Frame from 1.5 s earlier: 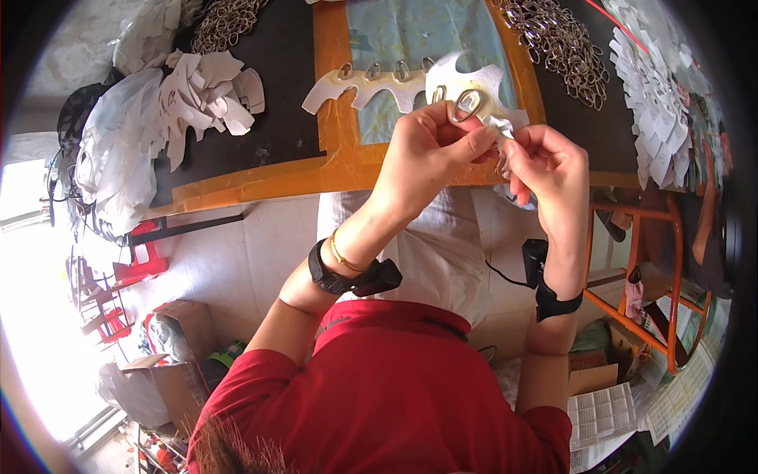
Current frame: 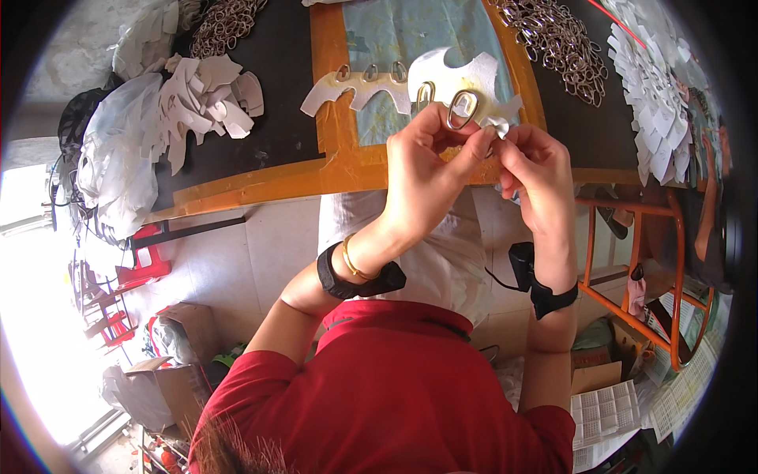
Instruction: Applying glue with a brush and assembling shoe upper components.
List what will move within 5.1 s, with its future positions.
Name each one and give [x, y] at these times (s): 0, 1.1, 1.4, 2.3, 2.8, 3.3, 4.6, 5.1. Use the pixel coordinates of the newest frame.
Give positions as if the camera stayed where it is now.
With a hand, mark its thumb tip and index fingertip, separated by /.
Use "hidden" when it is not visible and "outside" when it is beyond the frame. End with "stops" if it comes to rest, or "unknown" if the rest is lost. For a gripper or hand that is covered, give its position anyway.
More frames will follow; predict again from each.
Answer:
white shoe upper piece with metal rings: [483, 104] [500, 123] [491, 106] [495, 114] [491, 113] [489, 115] [489, 121] [506, 141]
left hand: [487, 136]/[469, 138] [476, 132]/[490, 144] [490, 143]/[476, 141] [489, 132]/[489, 132] [488, 136]/[490, 137] [485, 143]/[488, 136] [491, 147]/[487, 133] [482, 142]/[500, 151]
right hand: [502, 142]/[497, 145] [495, 150]/[491, 147] [497, 146]/[498, 148] [501, 156]/[497, 138] [498, 151]/[519, 135] [496, 154]/[513, 141] [503, 151]/[510, 136] [505, 159]/[489, 138]

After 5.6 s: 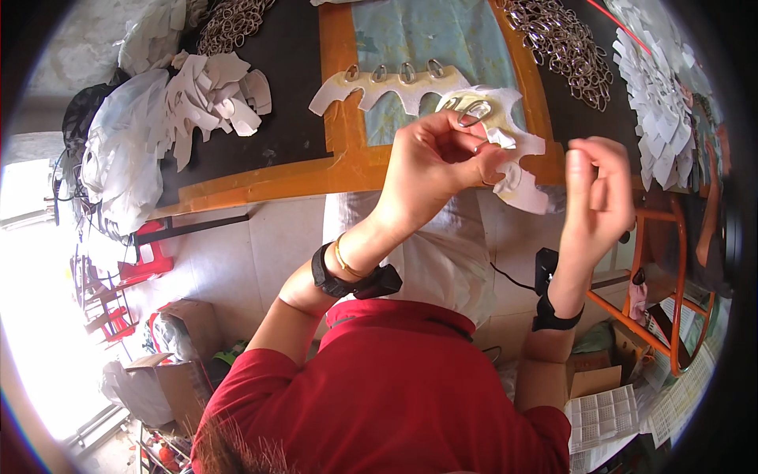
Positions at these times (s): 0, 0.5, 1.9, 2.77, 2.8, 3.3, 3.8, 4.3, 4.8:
right hand: [572, 153]/[579, 142] [523, 155]/[531, 151] [511, 160]/[521, 155] [504, 170]/[516, 166] [503, 170]/[515, 166] [508, 157]/[515, 149] [509, 159]/[520, 166] [521, 157]/[534, 151] [511, 161]/[528, 148]

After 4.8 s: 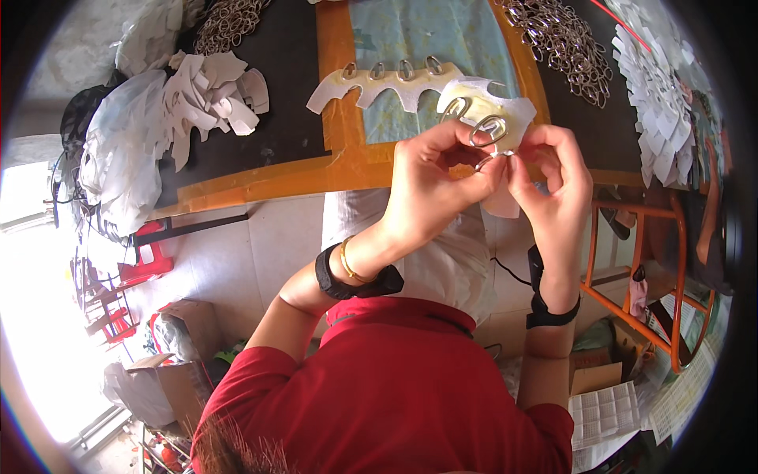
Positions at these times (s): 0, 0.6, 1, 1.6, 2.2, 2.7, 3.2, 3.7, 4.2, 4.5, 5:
white shoe upper piece with metal rings: [507, 135] [506, 152] [500, 135] [504, 129] [507, 136] [510, 130] [533, 136] [517, 153] [514, 163] [510, 151] [513, 207]
left hand: [499, 163]/[488, 146] [496, 149]/[511, 156] [486, 137]/[482, 128] [496, 152]/[489, 139] [486, 161]/[487, 144] [482, 154]/[473, 144] [502, 155]/[494, 138] [497, 169]/[493, 154] [509, 164]/[501, 168] [499, 151]/[494, 158] [486, 210]/[490, 211]
right hand: [511, 159]/[529, 146] [507, 163]/[520, 177] [517, 153]/[518, 148] [509, 155]/[525, 153] [507, 157]/[511, 158] [508, 153]/[525, 171] [515, 151]/[512, 156] [519, 146]/[507, 140] [526, 139]/[510, 131] [513, 165]/[505, 161] [537, 192]/[528, 203]

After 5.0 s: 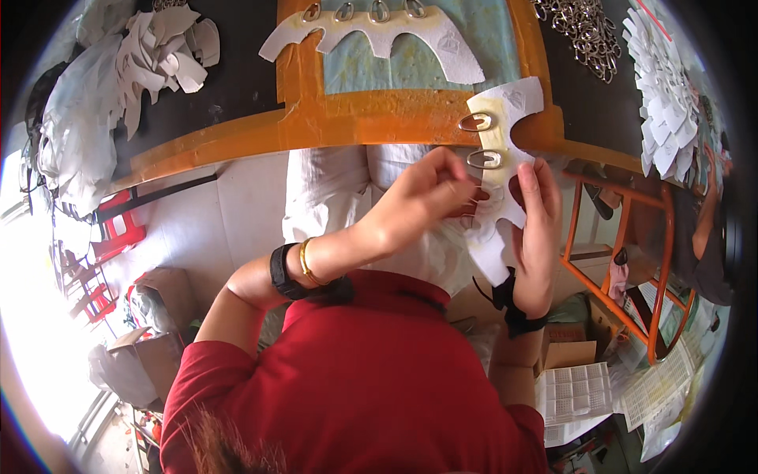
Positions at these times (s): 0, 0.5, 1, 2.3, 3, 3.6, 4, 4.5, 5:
white shoe upper piece with metal rings: [500, 178] [498, 194] [500, 186] [497, 177] [496, 126] [501, 132] [504, 134] [505, 130] [528, 139]
left hand: [468, 178]/[473, 179] [491, 178]/[509, 168] [500, 177]/[508, 181] [488, 174]/[496, 177] [486, 141]/[499, 152] [485, 155]/[479, 147] [490, 159]/[487, 148] [490, 156]/[489, 144] [504, 158]/[505, 141]
right hand: [530, 163]/[518, 174] [526, 179]/[508, 160] [521, 175]/[521, 195] [520, 163]/[532, 189] [502, 157]/[511, 149] [503, 167]/[516, 163] [514, 171]/[523, 165] [508, 163]/[517, 158] [517, 166]/[532, 163]

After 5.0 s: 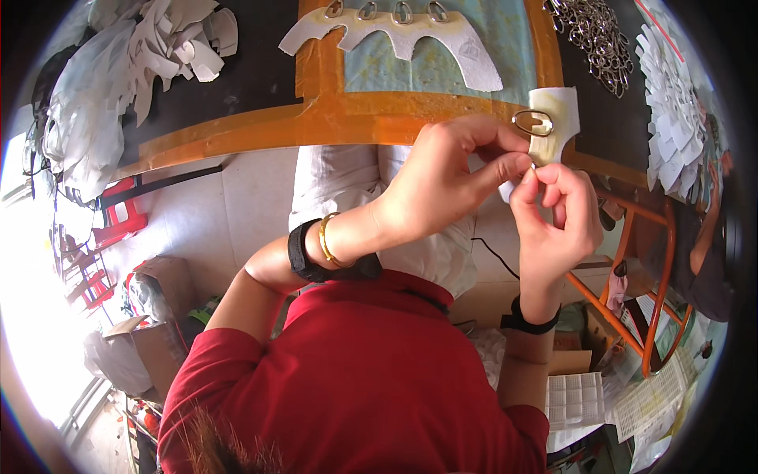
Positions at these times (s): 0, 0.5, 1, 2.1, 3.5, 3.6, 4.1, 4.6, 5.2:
white shoe upper piece with metal rings: [542, 148] [537, 152] [548, 155] [516, 185] [496, 87] [495, 89] [494, 99] [520, 116] [510, 106]
left hand: [518, 166]/[520, 149] [507, 179]/[509, 164] [507, 182]/[517, 166] [488, 193]/[489, 178] [499, 121]/[499, 110] [494, 124]/[494, 112] [502, 136]/[490, 124] [492, 139]/[479, 123] [493, 136]/[477, 108]
right hand: [530, 174]/[545, 172] [525, 177]/[537, 173] [537, 159]/[577, 129] [525, 189]/[523, 171] [509, 135]/[525, 131] [509, 132]/[524, 130] [511, 142]/[526, 143] [518, 147]/[528, 134] [502, 135]/[515, 138]

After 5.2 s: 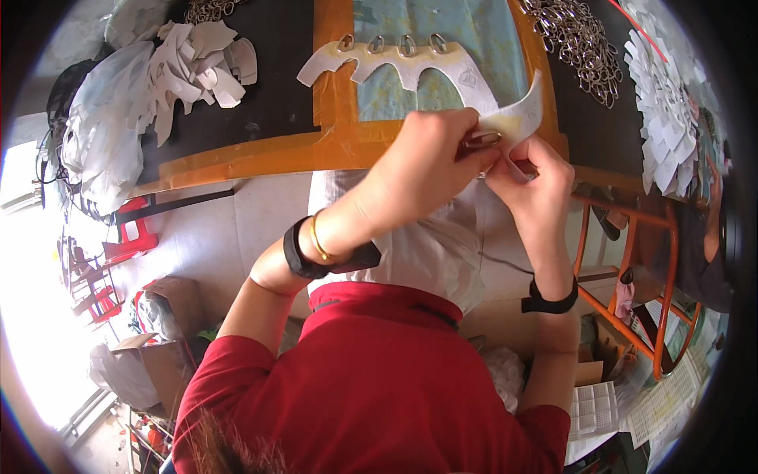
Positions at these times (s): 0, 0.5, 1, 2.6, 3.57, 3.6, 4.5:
white shoe upper piece with metal rings: [507, 130] [492, 112] [476, 105] [488, 108] [482, 102] [482, 102] [509, 130]
left hand: [492, 159]/[477, 134] [490, 114]/[490, 121] [493, 121]/[489, 115] [490, 125]/[481, 111] [503, 131]/[495, 121] [503, 132]/[494, 122] [505, 147]/[516, 151]
right hand: [500, 157]/[512, 160] [548, 140]/[565, 128] [500, 135]/[515, 129] [506, 139]/[509, 143] [508, 136]/[514, 128] [510, 136]/[518, 124] [508, 161]/[506, 166]

